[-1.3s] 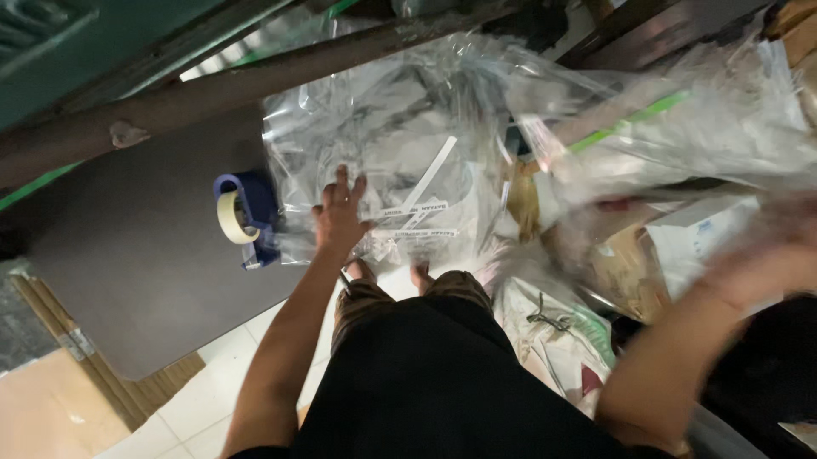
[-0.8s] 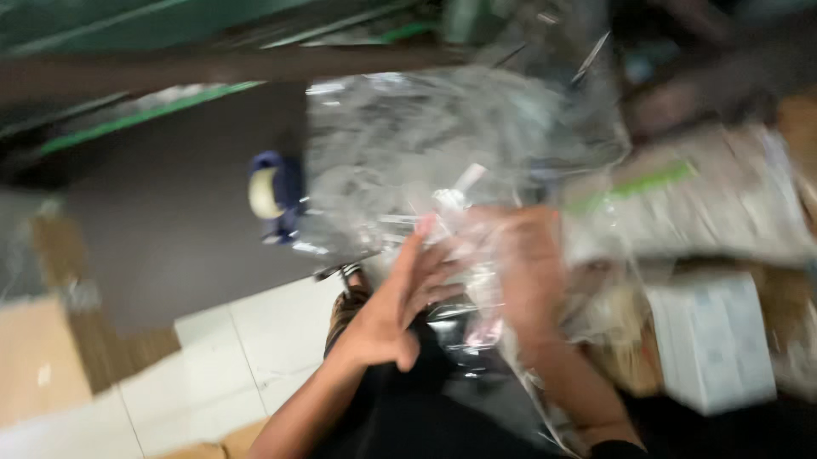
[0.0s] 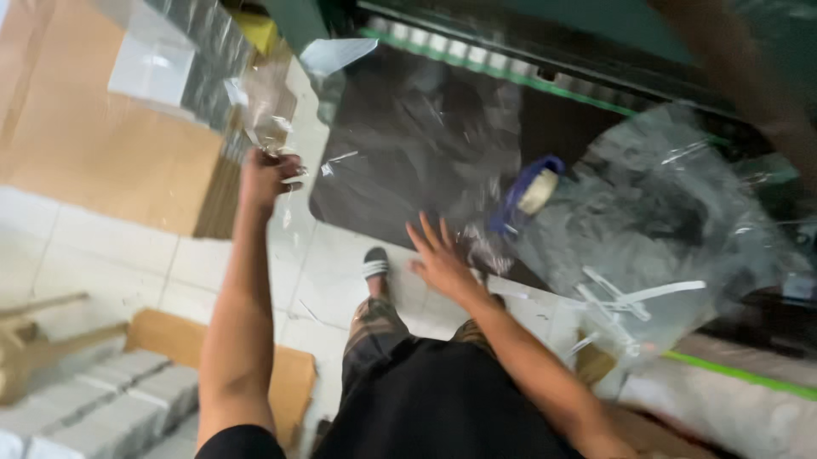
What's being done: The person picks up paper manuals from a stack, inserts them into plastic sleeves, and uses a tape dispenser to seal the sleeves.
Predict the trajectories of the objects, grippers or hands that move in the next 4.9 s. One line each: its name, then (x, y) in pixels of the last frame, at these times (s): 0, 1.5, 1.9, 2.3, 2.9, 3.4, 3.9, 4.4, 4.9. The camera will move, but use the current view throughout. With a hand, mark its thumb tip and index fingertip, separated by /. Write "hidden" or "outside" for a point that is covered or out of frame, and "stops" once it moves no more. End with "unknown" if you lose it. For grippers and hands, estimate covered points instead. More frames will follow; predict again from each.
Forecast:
clear plastic sheet: (383, 140) (406, 144) (397, 148) (390, 152) (396, 150) (391, 150) (396, 155) (411, 159) (404, 147)
left hand: (301, 159)/(280, 148) (463, 168)/(467, 128) (442, 249)/(433, 211) (424, 242)/(421, 239) (418, 244)/(418, 241) (411, 248)/(409, 243) (401, 246)/(399, 246) (391, 247)/(392, 249) (426, 224)/(430, 188)
right hand: (411, 263)/(406, 225) (456, 231)/(468, 230) (457, 231)/(458, 233) (452, 238)/(448, 240) (441, 239)/(437, 241) (431, 236)/(430, 239) (428, 250)/(428, 247) (488, 268)/(492, 274) (497, 330)/(498, 334)

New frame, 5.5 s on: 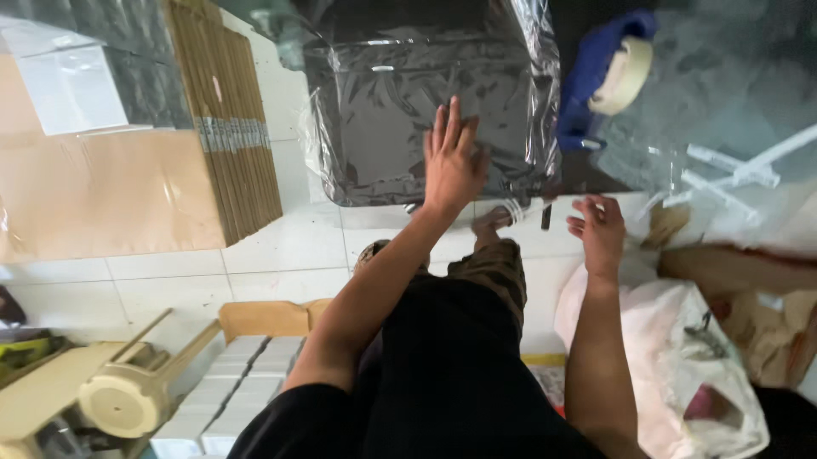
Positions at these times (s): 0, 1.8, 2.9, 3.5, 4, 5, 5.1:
clear plastic sheet: (431, 96) (389, 88) (441, 86) (447, 84) (447, 84) (431, 60) (437, 59)
blue tape dispenser: (604, 79) (604, 79) (618, 75) (616, 68) stops
left hand: (484, 153)/(473, 115) (227, 235)/(237, 238) (458, 162)/(436, 138) (505, 240)/(492, 219) (561, 241)/(544, 222) (447, 181)/(413, 145) (452, 183)/(416, 148)
right hand: (583, 198)/(585, 197) (346, 108)/(305, 69) (586, 140)/(628, 125) (510, 251)/(506, 244) (574, 242)/(576, 241) (612, 212)/(613, 211) (575, 206)/(573, 193)

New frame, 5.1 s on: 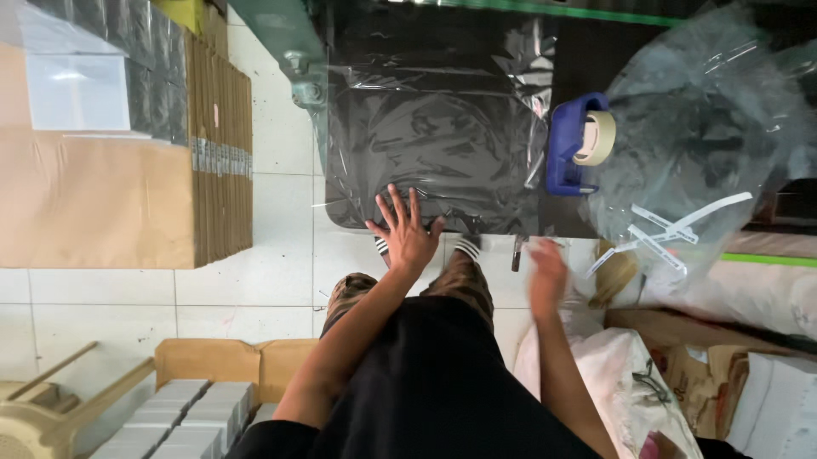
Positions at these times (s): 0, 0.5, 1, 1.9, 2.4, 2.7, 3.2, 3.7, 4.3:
left hand: (440, 223)/(410, 191) (378, 244)/(356, 220) outside outside outside outside outside outside outside
right hand: (543, 251)/(541, 239) (469, 246)/(480, 200) (358, 339)/(331, 316) outside outside outside outside outside outside

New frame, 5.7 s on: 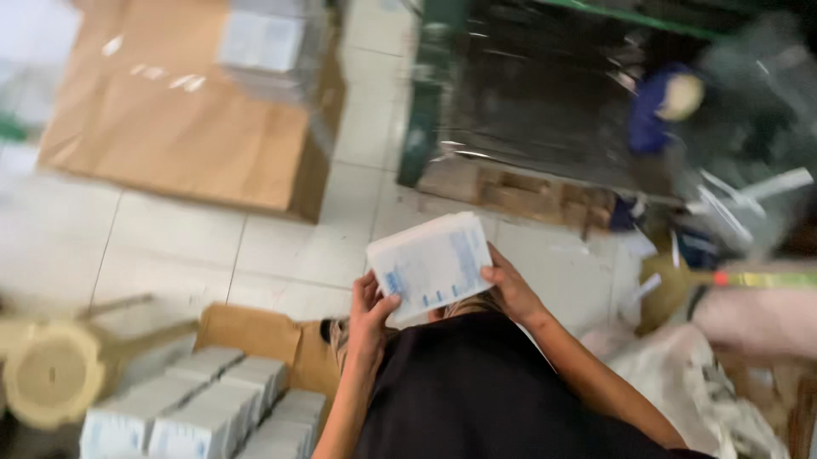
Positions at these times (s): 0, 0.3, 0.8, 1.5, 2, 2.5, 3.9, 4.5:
stack of blue-printed paper manuals: (431, 265) (525, 194) (542, 73) (531, 66) (549, 41) (533, 53) (585, 68) (566, 94)
stack of blue-printed paper manuals: hidden hidden hidden hidden hidden hidden (519, 75) (506, 101)
left hand: (401, 302)/(379, 281) (501, 216)/(472, 207) (550, 112)/(507, 128) (535, 90)/(507, 108) (527, 23)/(505, 43) (533, 53)/(512, 63) (572, 51)/(559, 41) (497, 100)/(481, 81)
right hand: (474, 273)/(466, 239) (567, 201)/(550, 183) (564, 50)/(540, 51) (545, 42)/(523, 44) (572, 67)/(566, 72) (537, 71)/(541, 74) (595, 71)/(597, 72) (576, 100)/(582, 100)

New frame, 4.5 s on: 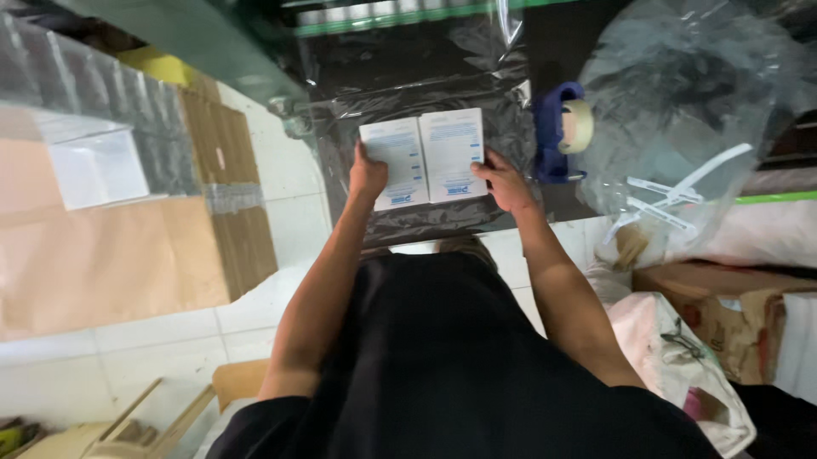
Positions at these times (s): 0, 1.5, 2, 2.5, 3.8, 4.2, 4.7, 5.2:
left hand: (384, 162)/(361, 140) (401, 173)/(378, 142) (436, 99)/(419, 89) (454, 101)/(436, 110) (380, 191)/(370, 174) (378, 184)/(364, 164) (379, 187)/(367, 164) (385, 179)/(368, 162)
right hand: (464, 162)/(476, 144) (453, 160)/(474, 141) (478, 179)/(461, 191) (481, 159)/(450, 172) (455, 153)/(467, 146) (456, 162)/(476, 145) (456, 168)/(473, 149) (454, 155)/(476, 155)

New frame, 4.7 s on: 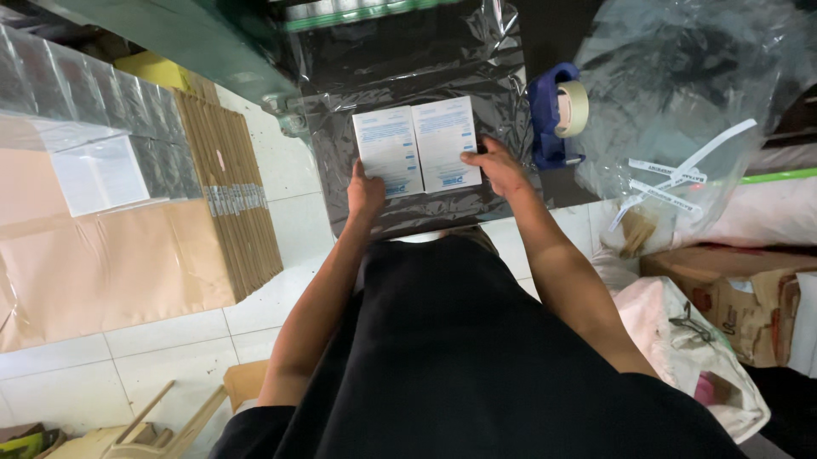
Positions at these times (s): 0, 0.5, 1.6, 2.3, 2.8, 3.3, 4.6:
clear plastic sheet: (411, 112) (411, 112) (411, 112) (411, 112) (416, 122) (413, 107) (413, 93)
left hand: (375, 179)/(362, 157) (381, 170)/(363, 155) (360, 159)/(368, 152) (353, 259)/(350, 258) (320, 232)/(321, 224) (304, 193)/(316, 175) (416, 147)/(404, 125)
right hand: (452, 156)/(468, 136) (449, 143)/(472, 143) (457, 130)/(471, 136) (522, 220)/(532, 206) (535, 214)/(533, 215) (454, 181)/(486, 142) (438, 133)/(439, 126)

